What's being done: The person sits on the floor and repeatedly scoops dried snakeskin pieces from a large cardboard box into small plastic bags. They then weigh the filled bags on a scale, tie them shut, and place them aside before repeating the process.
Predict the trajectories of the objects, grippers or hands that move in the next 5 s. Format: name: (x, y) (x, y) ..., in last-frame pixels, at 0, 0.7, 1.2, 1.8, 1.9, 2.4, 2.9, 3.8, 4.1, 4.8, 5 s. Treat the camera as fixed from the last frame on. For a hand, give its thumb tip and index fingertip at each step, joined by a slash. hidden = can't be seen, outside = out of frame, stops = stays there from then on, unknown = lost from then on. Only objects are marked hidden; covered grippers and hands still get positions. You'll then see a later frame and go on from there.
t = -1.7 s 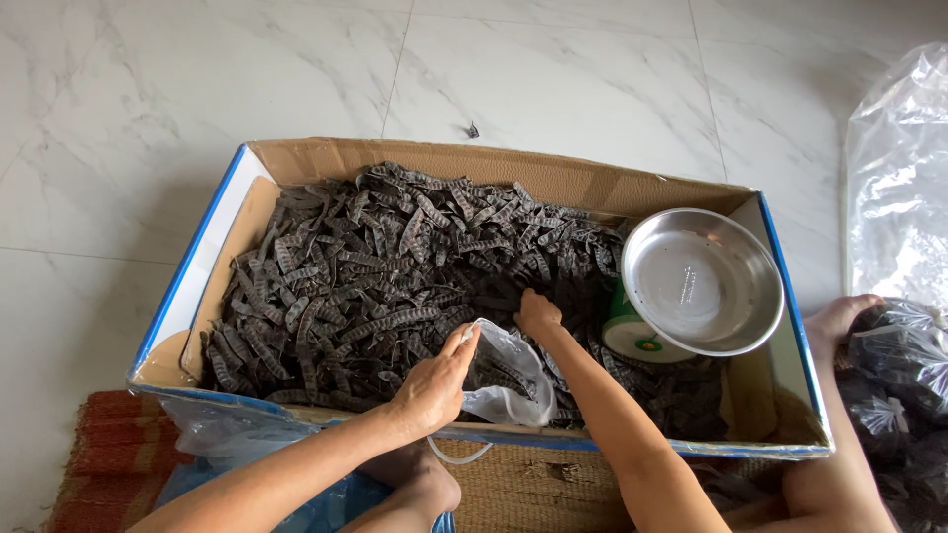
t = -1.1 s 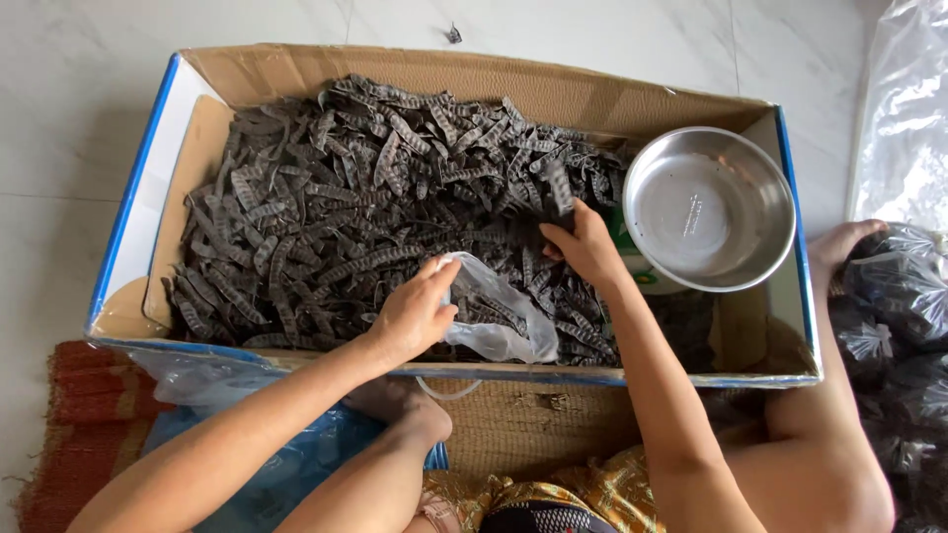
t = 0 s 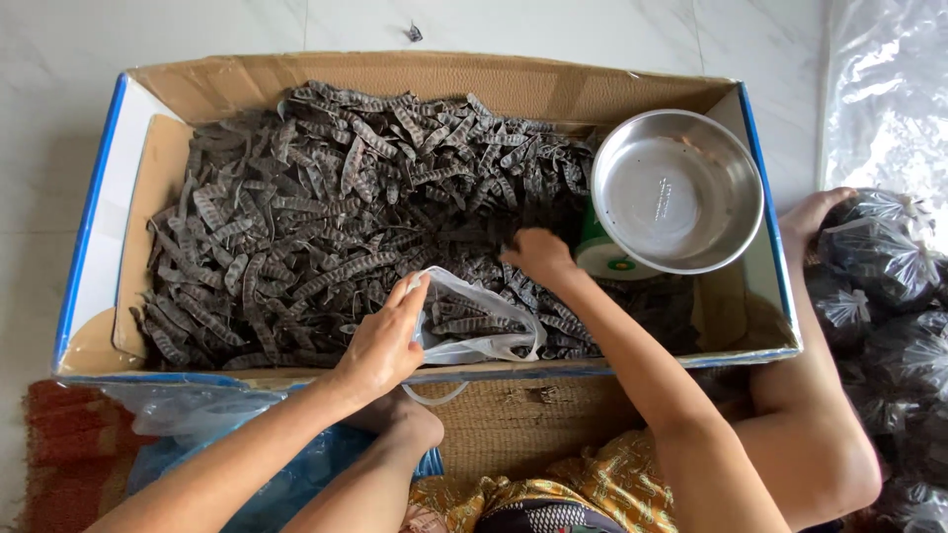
small translucent plastic bag: (474, 321) (472, 323) (468, 326) (465, 315) (467, 313) (441, 315) (443, 315) (441, 309) (451, 313) (440, 303) (441, 309)
handful of dark dried pieces: hidden hidden hidden (518, 210) (527, 215) (444, 305) hidden hidden hidden hidden hidden
left hand: (405, 343)/(419, 270) (405, 334)/(415, 264) (405, 333)/(413, 265) (412, 323)/(412, 254) (414, 322)/(411, 252) (409, 327)/(403, 256) (407, 337)/(405, 263) (405, 331)/(402, 260) (395, 335)/(393, 261) (388, 324)/(379, 250) (386, 332)/(380, 256)
right hand: (503, 259)/(517, 249) (454, 265)/(459, 215) (467, 277)/(473, 245) (526, 228)/(526, 219) (530, 238)/(529, 231) (457, 322)/(461, 287) (487, 319)/(474, 298) (431, 336)/(426, 321) (509, 273)/(514, 273) (531, 257)/(530, 241) (527, 239)/(527, 229)

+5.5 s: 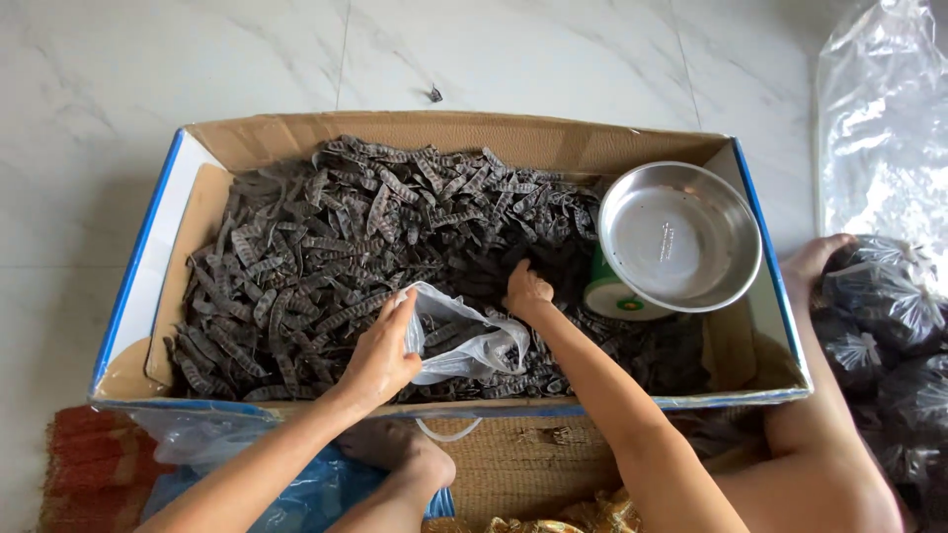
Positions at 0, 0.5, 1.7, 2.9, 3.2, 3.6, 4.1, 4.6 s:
small translucent plastic bag: (459, 338) (456, 327) (442, 324) (428, 321) (434, 321) (441, 319) (443, 332) (433, 342)
handful of dark dried pieces: hidden hidden hidden hidden hidden hidden (549, 291) (435, 329)
left hand: (410, 354)/(409, 288) (402, 344)/(403, 274) (393, 337)/(383, 275) (379, 335)/(380, 283) (381, 330)/(391, 298) (386, 330)/(411, 302) (404, 336)/(411, 292) (397, 344)/(396, 291)
right hand: (502, 301)/(531, 261) (525, 268)/(537, 242) (509, 291)/(507, 280) (542, 336)/(543, 316) (550, 310)/(550, 300) (535, 358)/(541, 302) (556, 316)/(561, 299) (446, 347)/(438, 319)

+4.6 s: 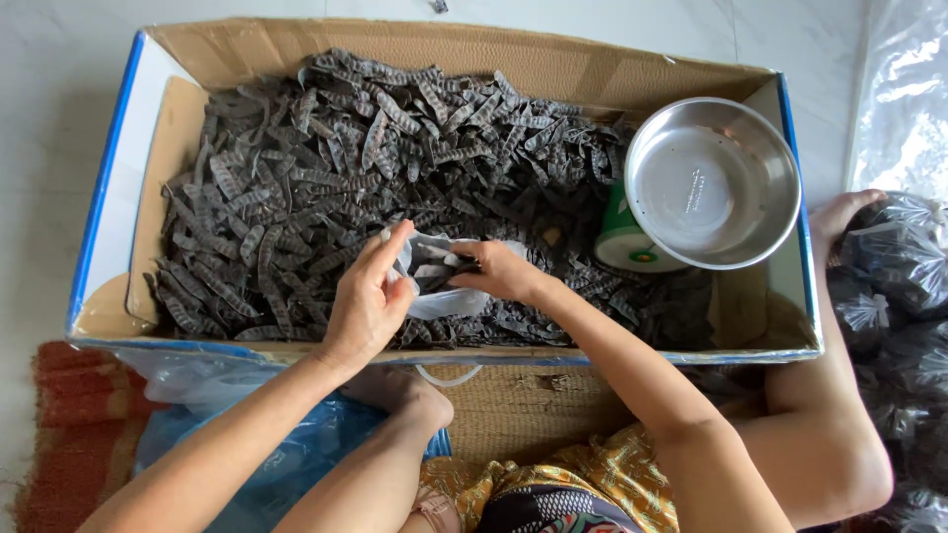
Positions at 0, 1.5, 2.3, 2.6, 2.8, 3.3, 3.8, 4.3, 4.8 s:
small translucent plastic bag: (444, 281) (438, 258) (455, 261) (481, 235) (477, 240) (477, 262) (453, 263) (459, 276) (422, 224)
handful of dark dried pieces: hidden hidden hidden hidden hidden (551, 190) (454, 254) hidden hidden
left hand: (405, 281)/(407, 224) (374, 246)/(381, 196) (434, 204)/(446, 209) (479, 187)/(493, 172) (452, 216)/(453, 176) (455, 263)/(451, 211) (419, 254)/(405, 200) (432, 273)/(435, 221) (366, 226)/(347, 173)
right hand: (453, 288)/(445, 257) (511, 249)/(522, 238) (482, 314)/(490, 263) (507, 309)/(504, 292) (545, 290)/(534, 278) (536, 225)/(541, 183) (476, 270)/(477, 247) (440, 265)/(433, 248) (482, 233)/(491, 224)

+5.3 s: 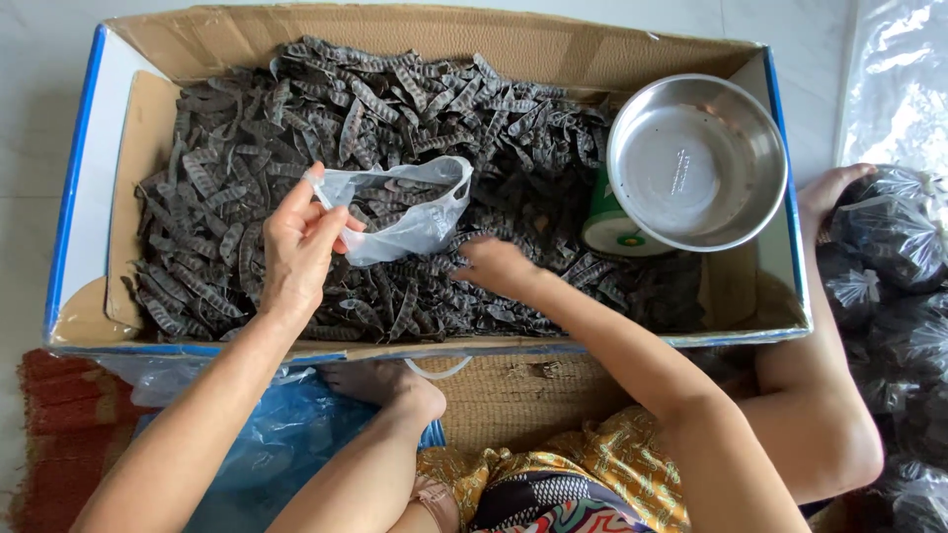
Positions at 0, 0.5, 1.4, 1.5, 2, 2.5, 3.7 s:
small translucent plastic bag: (397, 213) (405, 217) (411, 212) (410, 216) (398, 231) (390, 235) (392, 225)
handful of dark dried pieces: hidden hidden (478, 271) (484, 268) (470, 159) (407, 183) hidden
left hand: (343, 209)/(322, 165) (350, 215)/(331, 169) (369, 232)/(352, 184) (368, 234)/(351, 186) (361, 235)/(337, 185) (360, 231)/(331, 183) (343, 230)/(313, 179)
right hand: (455, 277)/(470, 260) (501, 286)/(495, 277) (505, 292)/(501, 270) (521, 275)/(512, 263) (456, 183)/(465, 161) (384, 202)/(391, 188) (511, 267)/(521, 226)

